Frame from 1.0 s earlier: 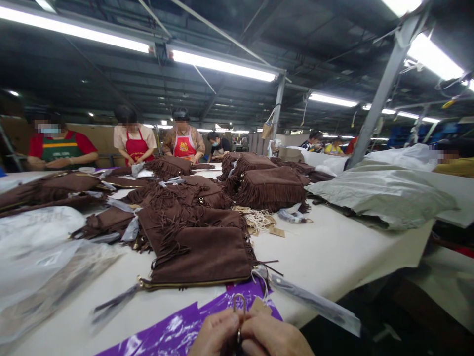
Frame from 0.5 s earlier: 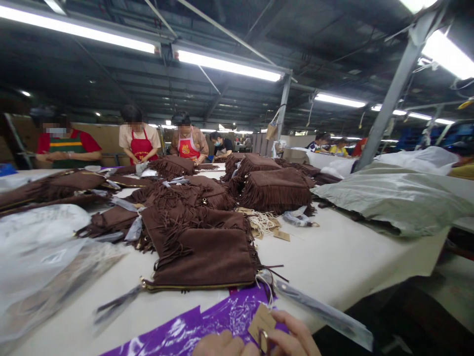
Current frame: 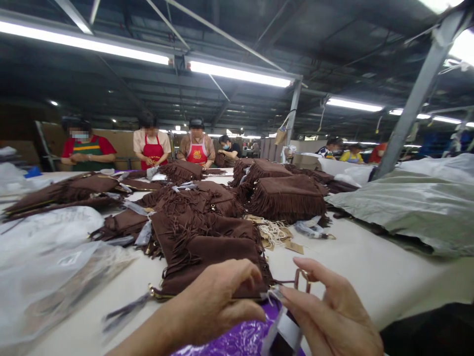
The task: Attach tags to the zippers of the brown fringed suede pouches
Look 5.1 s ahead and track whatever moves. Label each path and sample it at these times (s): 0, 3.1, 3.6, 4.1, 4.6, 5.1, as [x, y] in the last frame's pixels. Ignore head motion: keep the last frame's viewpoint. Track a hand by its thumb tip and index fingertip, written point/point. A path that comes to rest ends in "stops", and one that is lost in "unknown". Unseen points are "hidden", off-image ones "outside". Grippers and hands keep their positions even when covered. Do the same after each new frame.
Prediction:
brown fringed suede pouch: [212, 262] [214, 245] [213, 246] [214, 245] [210, 241] [208, 245]
plastic-wrapped strap with metal clasp: [286, 328] [266, 306] [267, 308] [267, 302] [267, 296] hidden
right hand: [294, 302]/[280, 294] [251, 269]/[255, 277] [251, 272]/[255, 279] [248, 270]/[252, 277] [247, 269]/[244, 268] [248, 281]/[246, 280]

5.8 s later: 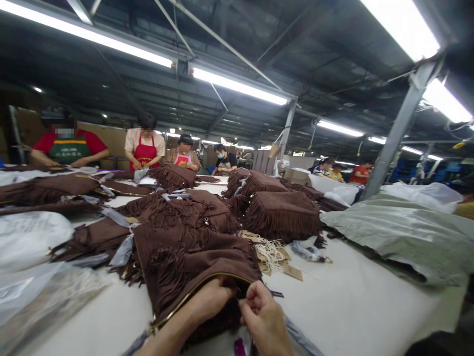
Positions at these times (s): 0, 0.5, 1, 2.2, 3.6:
plastic-wrapped strap with metal clasp: hidden hidden [254, 350] [260, 339] [253, 343]
left hand: [234, 295]/[244, 287] [231, 301]/[245, 292] [229, 294]/[238, 293] [263, 307]/[252, 308] [258, 294]/[250, 293]
right hand: [240, 302]/[248, 304] [242, 299]/[248, 305] [246, 297]/[248, 303] [264, 297]/[261, 294] [263, 301]/[259, 303]

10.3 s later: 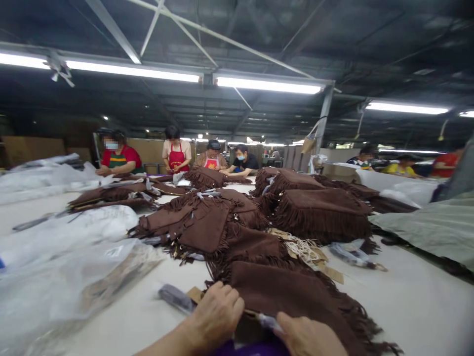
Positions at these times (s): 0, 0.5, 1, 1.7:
brown fringed suede pouch: [285, 300] [238, 260] stops
cardboard tag with white string: [196, 295] [185, 291] [174, 286] [174, 286]
plastic-wrapped strap with metal clasp: [268, 322] [191, 300] hidden hidden
left hand: [234, 308]/[232, 309] [181, 308]/[186, 301] outside/[47, 352] outside

